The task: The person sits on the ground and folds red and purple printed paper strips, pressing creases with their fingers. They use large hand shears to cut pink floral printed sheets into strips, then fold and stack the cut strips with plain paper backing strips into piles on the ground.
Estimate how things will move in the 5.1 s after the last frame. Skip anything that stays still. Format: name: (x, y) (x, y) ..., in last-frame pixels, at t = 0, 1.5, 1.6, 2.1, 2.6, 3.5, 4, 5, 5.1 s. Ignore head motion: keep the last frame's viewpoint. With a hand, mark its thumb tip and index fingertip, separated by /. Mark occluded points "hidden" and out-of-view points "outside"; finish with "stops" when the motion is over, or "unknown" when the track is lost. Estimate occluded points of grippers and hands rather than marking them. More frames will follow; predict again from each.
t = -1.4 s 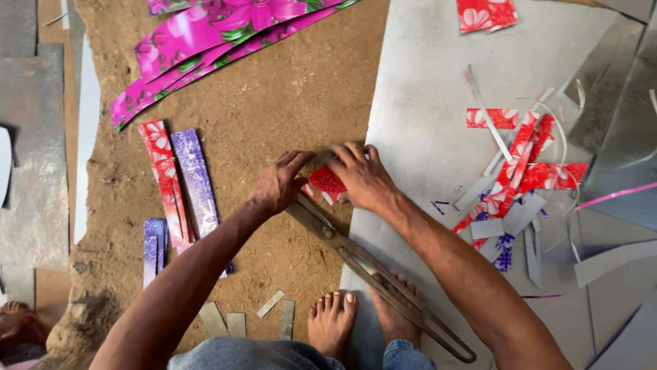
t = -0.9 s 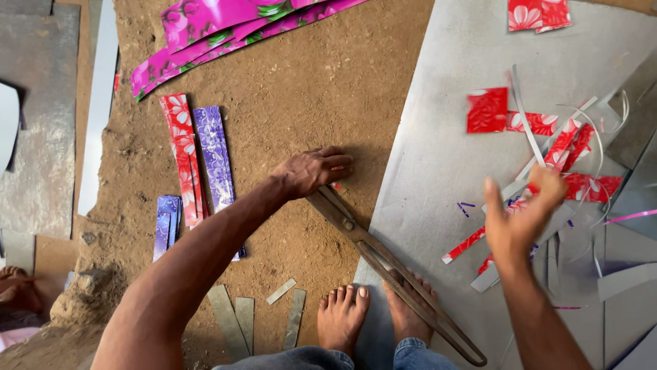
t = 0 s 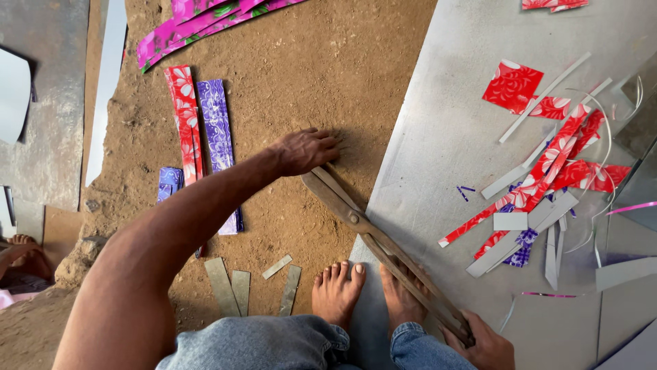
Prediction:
stack of long pink floral strips: (210, 29) (210, 29) (210, 29) (210, 29) (210, 29) (210, 29) (271, 53) (257, 36) (250, 14)
left hand: (327, 159)/(336, 153) (346, 68)/(331, 51) (348, 78)/(333, 61) (360, 109)/(341, 90) (369, 112)/(351, 96) (375, 105)/(356, 88) (376, 102)/(357, 85) (367, 80)/(347, 63) (365, 77)/(346, 61)

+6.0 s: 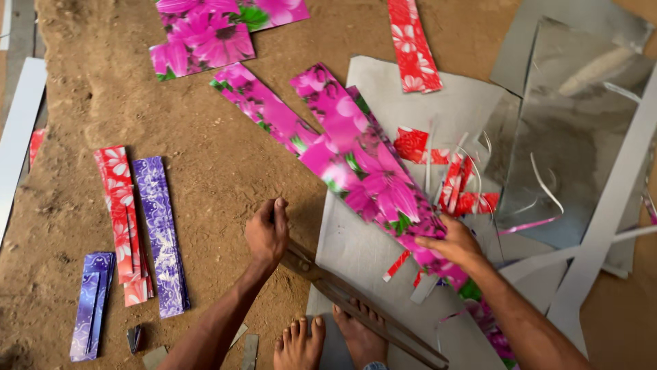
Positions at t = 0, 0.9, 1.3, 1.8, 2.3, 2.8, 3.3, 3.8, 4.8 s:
wide pink floral sheet: (388, 190) (400, 202) (400, 202) (378, 177) (393, 157) (427, 112) (436, 120) stops
short pink floral rectangle: hidden hidden hidden (336, 175) (342, 164) (390, 139) stops
stack of long pink floral strips: (303, 139) (299, 142) (299, 142) (299, 142) (331, 183) (336, 183) (323, 177) (305, 189) (343, 189)
left hand: (280, 202)/(282, 205) (375, 271)/(378, 186) (320, 211)/(343, 204) (331, 219)/(326, 210) (342, 184)/(337, 177) (380, 204)/(377, 195) (319, 166)/(335, 152) (300, 184)/(311, 169) (267, 181)/(285, 172)
right hand: (419, 243)/(431, 226) (387, 180)/(342, 168) (332, 257)/(332, 205) (372, 217)/(405, 175) (417, 189)/(422, 169) (429, 170)/(442, 153) (385, 247)/(397, 214) (378, 267)/(390, 230) (404, 186)/(400, 181)

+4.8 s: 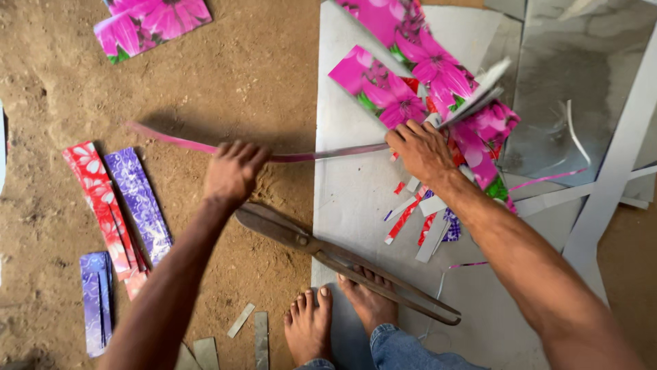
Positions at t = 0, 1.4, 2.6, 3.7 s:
stack of long pink floral strips: (323, 154) (346, 155) (335, 124) (344, 108)
left hand: (251, 157)/(268, 144) (194, 148)/(168, 121) (179, 188)/(171, 176) (191, 216)/(178, 185)
right hand: (398, 141)/(393, 137) (395, 163)/(398, 142) (397, 113)/(398, 89) (424, 94)/(409, 64)

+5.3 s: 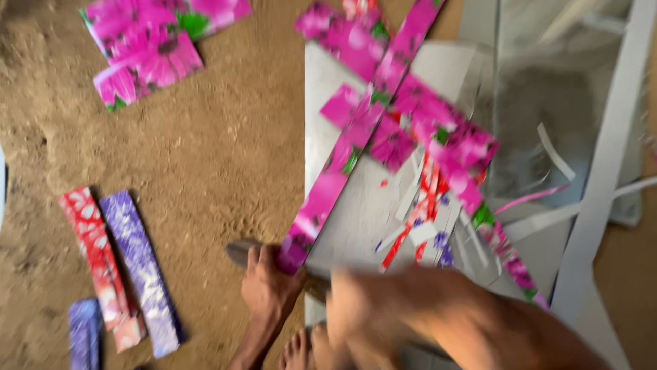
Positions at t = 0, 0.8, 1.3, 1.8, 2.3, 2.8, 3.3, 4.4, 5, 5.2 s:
short pink floral rectangle: (370, 125) (400, 129) (429, 124) stops
stack of long pink floral strips: (357, 134) (351, 117) (370, 133) (374, 109) (369, 95) (366, 102) (360, 156) (360, 156) (369, 98) (368, 158)
grey metal template strip: outside outside outside outside outside outside outside outside (236, 271) (277, 230)
left hand: (304, 265)/(278, 247) (275, 261)/(251, 240) (324, 273)/(298, 260) (330, 254)/(321, 248) (346, 260)/(335, 240) (265, 316)/(249, 300) outside outside (266, 256)/(229, 218) (309, 211)/(274, 178)
right hand: outside (410, 167)/(423, 120) (344, 218)/(344, 217) (350, 205)/(352, 200) (370, 191)/(369, 185) (364, 197)/(388, 166) (372, 317)/(371, 291) (355, 221)/(380, 176) (376, 217)/(394, 194) (359, 253)/(356, 244)

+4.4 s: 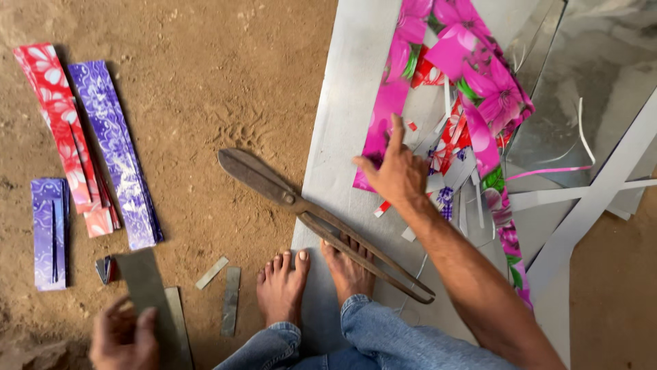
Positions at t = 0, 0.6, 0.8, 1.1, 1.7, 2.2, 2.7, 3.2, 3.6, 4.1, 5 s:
large metal hand shears: (296, 202) (296, 202) (296, 202) (296, 202) (296, 202) (296, 202) (296, 202) (297, 207) (330, 219) (320, 214) (304, 223)
stack of long pink floral strips: (400, 67) (419, 17) (399, 92) stops
grey metal template strip: (150, 303) (244, 174) (298, 139) (340, 150) (355, 145) (354, 145) (349, 149) (201, 152) (133, 196) (151, 215) (165, 204)
pink floral strip: hidden hidden (370, 135) (358, 176) (380, 172) (384, 161) (375, 163) (240, 171) (183, 213) (216, 240) (194, 218)
pink floral strip: hidden hidden hidden hidden hidden hidden hidden (363, 60) (295, 88) (343, 109) (335, 110)
left hand: (149, 310)/(130, 300) (263, 176)/(226, 126) (321, 136)/(285, 91) (376, 153)/(346, 97) (386, 163)/(366, 115) (387, 174)/(363, 125) (379, 175)/(358, 125) (230, 195)/(242, 132) (176, 231)/(188, 178) (208, 261)/(217, 209) (203, 246)/(159, 206)
right hand: (360, 162)/(400, 118) (384, 162)/(409, 142) (362, 195)/(360, 184) (345, 225)/(344, 213) (341, 266)/(352, 234) (343, 262)/(354, 232) (332, 261)/(344, 231) (388, 294)/(402, 269) (435, 328)/(427, 300) (418, 325)/(412, 309) (393, 307)/(402, 292)

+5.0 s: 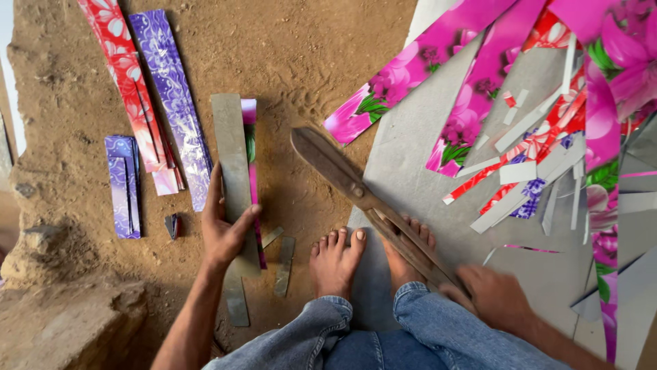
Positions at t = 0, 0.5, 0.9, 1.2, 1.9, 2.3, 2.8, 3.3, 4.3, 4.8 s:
large metal hand shears: (362, 196) (384, 200) (384, 200) (384, 200) (384, 200) (368, 197) (389, 193) (381, 190) (369, 197) (369, 197)
stack of long pink floral strips: (493, 62) (493, 62) (493, 62) (493, 62) (493, 62) (493, 62) (493, 62) (493, 62) (493, 62) outside
grey metal template strip: (235, 183) (243, 165) (389, 113) (454, 104) (457, 124) (336, 110) (255, 194) (265, 197) (227, 160) (224, 148)
pink floral strip: (253, 183) (257, 160) stops
pink floral strip: (411, 67) (440, 50) (420, 98) (475, 112) (478, 130) (352, 117) (277, 195) (281, 201) (243, 152) (245, 150)
small pink floral offcut: hidden hidden hidden hidden hidden (455, 5) (348, 98) (359, 107) (350, 107) (350, 107)
left hand: (259, 208)/(217, 165) (269, 187)/(227, 146) (393, 135)/(394, 76) (470, 139)/(450, 54) (467, 159)/(452, 87) (320, 154)/(336, 81) (246, 233)/(258, 173) (255, 234)/(264, 179) (256, 199)/(215, 166) (256, 185)/(212, 153)
right hand: (444, 288)/(456, 273) (376, 103)/(358, 97) (404, 197)/(389, 183) (398, 251)/(442, 200) (402, 234)/(418, 210) (443, 295)/(459, 285) (468, 296)/(474, 292) (459, 293)/(472, 288) (459, 206)/(477, 199) (464, 139)/(528, 100)

